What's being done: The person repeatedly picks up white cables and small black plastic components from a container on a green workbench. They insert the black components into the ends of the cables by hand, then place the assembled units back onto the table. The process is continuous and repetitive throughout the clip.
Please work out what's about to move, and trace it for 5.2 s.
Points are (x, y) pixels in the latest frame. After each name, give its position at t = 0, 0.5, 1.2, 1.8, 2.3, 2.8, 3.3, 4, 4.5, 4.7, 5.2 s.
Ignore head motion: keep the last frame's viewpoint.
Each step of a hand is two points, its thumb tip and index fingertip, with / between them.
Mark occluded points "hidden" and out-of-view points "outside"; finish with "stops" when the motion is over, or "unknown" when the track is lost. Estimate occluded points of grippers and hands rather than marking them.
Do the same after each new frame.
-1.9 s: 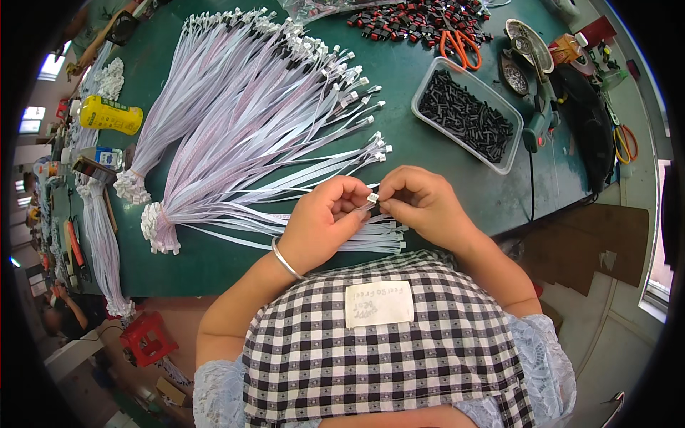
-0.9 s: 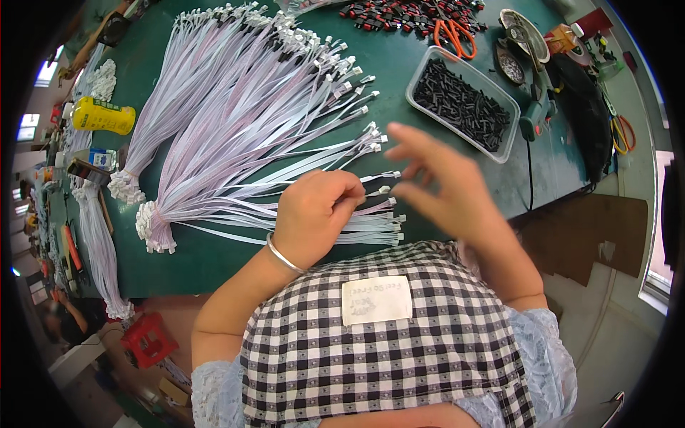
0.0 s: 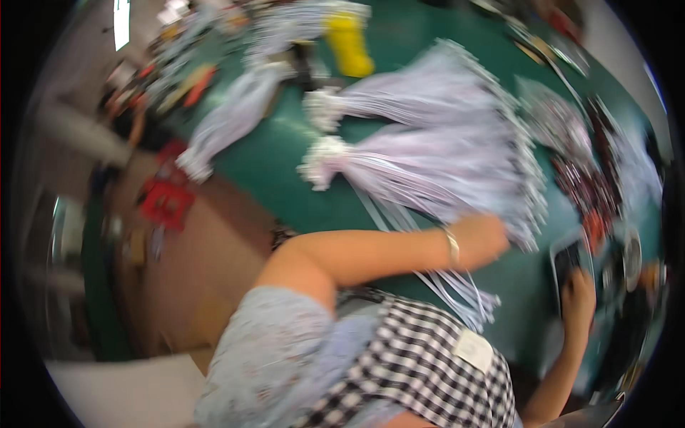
white flat ribbon cable: hidden hidden hidden (422, 246) (424, 245) (420, 239) (437, 238) (427, 239) hidden hidden hidden
left hand: (489, 259)/(489, 251) (461, 295)/(465, 283) (483, 290)/(483, 280) (492, 290)/(489, 279) (502, 291)/(495, 279) (498, 297)/(494, 286) (490, 290)/(493, 282) (488, 284)/(490, 281) (503, 288)/(501, 284) (504, 285)/(501, 282) (497, 297)/(498, 292)
right hand: (571, 285)/(571, 278) (564, 282)/(565, 273) (573, 284)/(575, 279) (496, 293)/(502, 288) (498, 294)/(507, 291) (505, 285)/(507, 284) (496, 294)/(498, 290) (522, 299)/(527, 296) (530, 299)/(534, 292) (524, 299)/(529, 293) (514, 299)/(518, 296)

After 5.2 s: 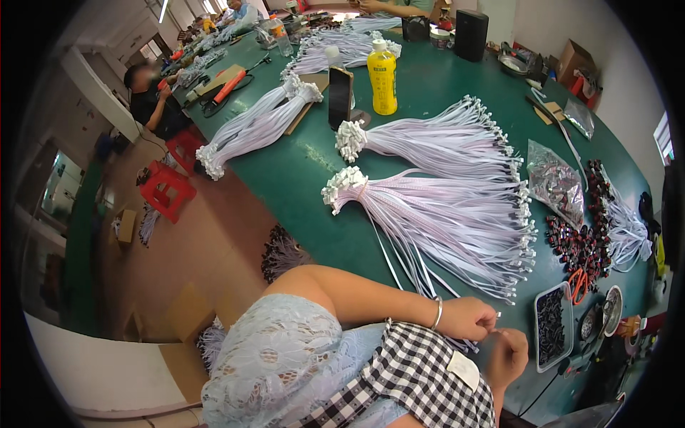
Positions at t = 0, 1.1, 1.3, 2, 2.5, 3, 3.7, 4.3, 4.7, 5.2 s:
white flat ribbon cable: (423, 281) (423, 279) (422, 281) (426, 284) (430, 285) (429, 284) (425, 284) (417, 276) (423, 275) (428, 267)
small black plastic sleeve: (498, 332) (492, 336) (507, 331) (482, 337) (480, 337) (479, 336) (473, 334) (480, 335) (486, 330) hidden
left hand: (484, 336)/(485, 333) (487, 333)/(483, 329) (485, 335)/(482, 333) (469, 337)/(468, 335) (468, 335)/(467, 333) (471, 335)/(469, 333) (462, 340)/(474, 325) (469, 337)/(469, 331) (478, 331)/(478, 325) (478, 310)/(489, 303)
right hand: (500, 340)/(504, 336) (499, 343)/(501, 341) (509, 336)/(514, 334) (486, 337)/(488, 335) (482, 339)/(484, 337) (481, 339)/(484, 336) (475, 341)/(478, 336) (480, 340)/(485, 337) (487, 336)/(492, 334) (552, 332)/(559, 325)

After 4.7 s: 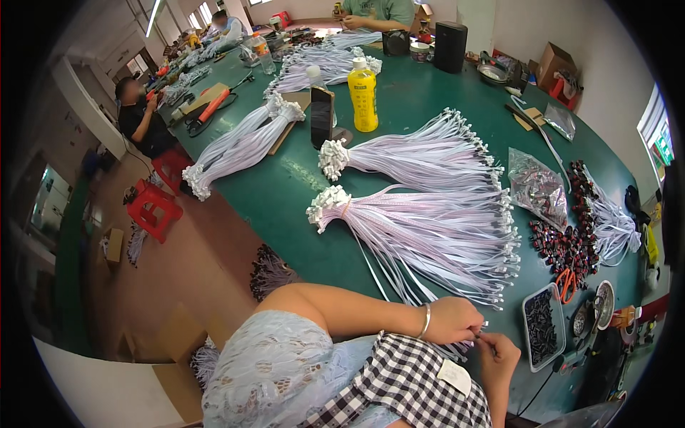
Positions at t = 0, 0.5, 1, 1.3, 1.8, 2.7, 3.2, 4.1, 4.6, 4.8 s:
white flat ribbon cable: (411, 287) (416, 279) (430, 274) (427, 259) hidden hidden hidden hidden hidden hidden
left hand: (469, 338)/(469, 332) (468, 318)/(478, 309) (453, 297)/(464, 291) (460, 282)/(468, 278) (460, 287)/(471, 277) (433, 336)/(440, 335) (470, 305)/(474, 298) (433, 314)/(438, 310) (494, 174)/(490, 164) (491, 165)/(484, 158)
right hand: (479, 341)/(483, 339) (544, 333)/(551, 325) (537, 331)/(539, 325) (538, 332)/(539, 326) (541, 332)/(542, 325) (536, 345)/(540, 332) (481, 351)/(483, 345) (497, 352)/(501, 347) stops

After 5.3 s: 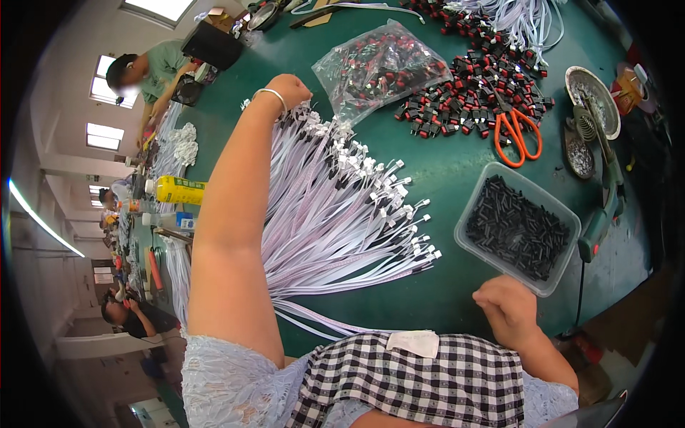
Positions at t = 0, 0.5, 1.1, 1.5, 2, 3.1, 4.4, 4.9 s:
white flat ribbon cable: hidden hidden (325, 298) (331, 305) (335, 309) (339, 308) (335, 308) (332, 312)
left hand: (309, 97)/(299, 99) (309, 86)/(302, 84) (387, 331)/(385, 322) (410, 321)/(421, 312) (411, 313)/(414, 307) (413, 311)/(414, 305) (408, 310)/(409, 304) (408, 320)/(418, 303)
right hand: (475, 300)/(477, 296) (476, 305)/(478, 298) (487, 282)/(486, 277) (473, 283)/(473, 277) (436, 318)/(435, 313) (433, 309)/(432, 304) (427, 309)/(426, 305) (432, 311)/(429, 309)

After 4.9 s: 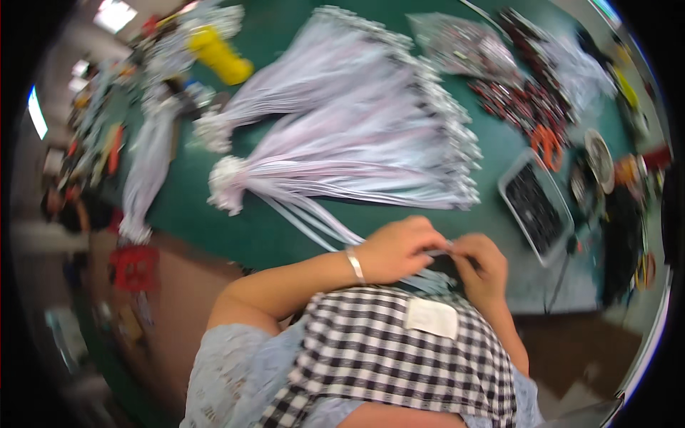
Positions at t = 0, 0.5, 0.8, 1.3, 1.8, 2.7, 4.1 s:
white flat ribbon cable: (345, 232) (356, 218) (355, 207) stops
small bunch of white ribbon cables: hidden hidden hidden (334, 223) (334, 227) (341, 227) (345, 235)
small black plastic sleeve: (441, 253) (452, 245) hidden hidden hidden hidden (454, 207)
left hand: (427, 259)/(444, 243) (445, 248)/(455, 233) (448, 218)/(454, 211) (423, 258)/(426, 248) (403, 263)/(412, 253) (426, 265)/(430, 248) (434, 251)/(435, 248)
right hand: (453, 256)/(455, 251) (460, 250)/(464, 247) (471, 233)/(470, 228) (532, 221)/(535, 209) (533, 216)/(538, 212) (536, 230)/(533, 218) (460, 253)/(464, 246)

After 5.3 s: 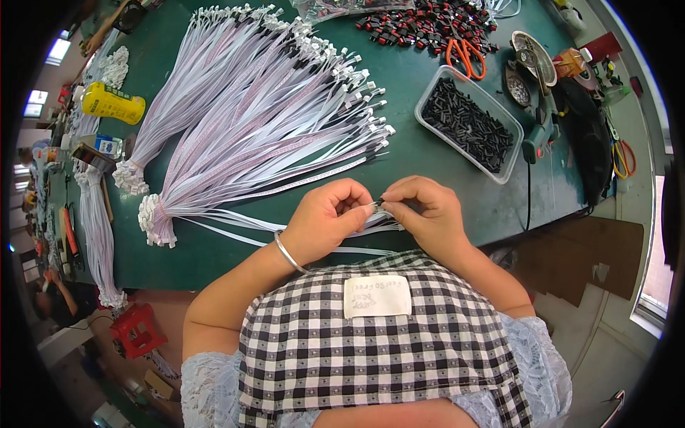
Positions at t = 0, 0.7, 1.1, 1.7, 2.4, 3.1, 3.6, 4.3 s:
white flat ribbon cable: (270, 225) (271, 225) (271, 225) (265, 224) (263, 218) (268, 194) (280, 189) (280, 189)
small bunch of white ribbon cables: (271, 229) (271, 230) (271, 228) (264, 231) (260, 226) (297, 231) (282, 220) (274, 228)
small black plastic sleeve: (381, 201) (379, 205) (379, 206) (379, 208) (376, 212) (369, 156) stops
left hand: (371, 212)/(368, 208) (370, 214)/(369, 209) (371, 216)/(368, 211) (367, 220)/(372, 206) (361, 216)/(363, 188) (344, 157)/(346, 149) (361, 222)/(372, 211) (380, 208)/(379, 202)
right hand: (386, 207)/(387, 200) (389, 209)/(388, 201) (389, 208)/(387, 202) (391, 210)/(388, 204) (387, 220)/(382, 211) (470, 128)/(466, 116) (474, 126)/(473, 119) (433, 272)/(426, 268)

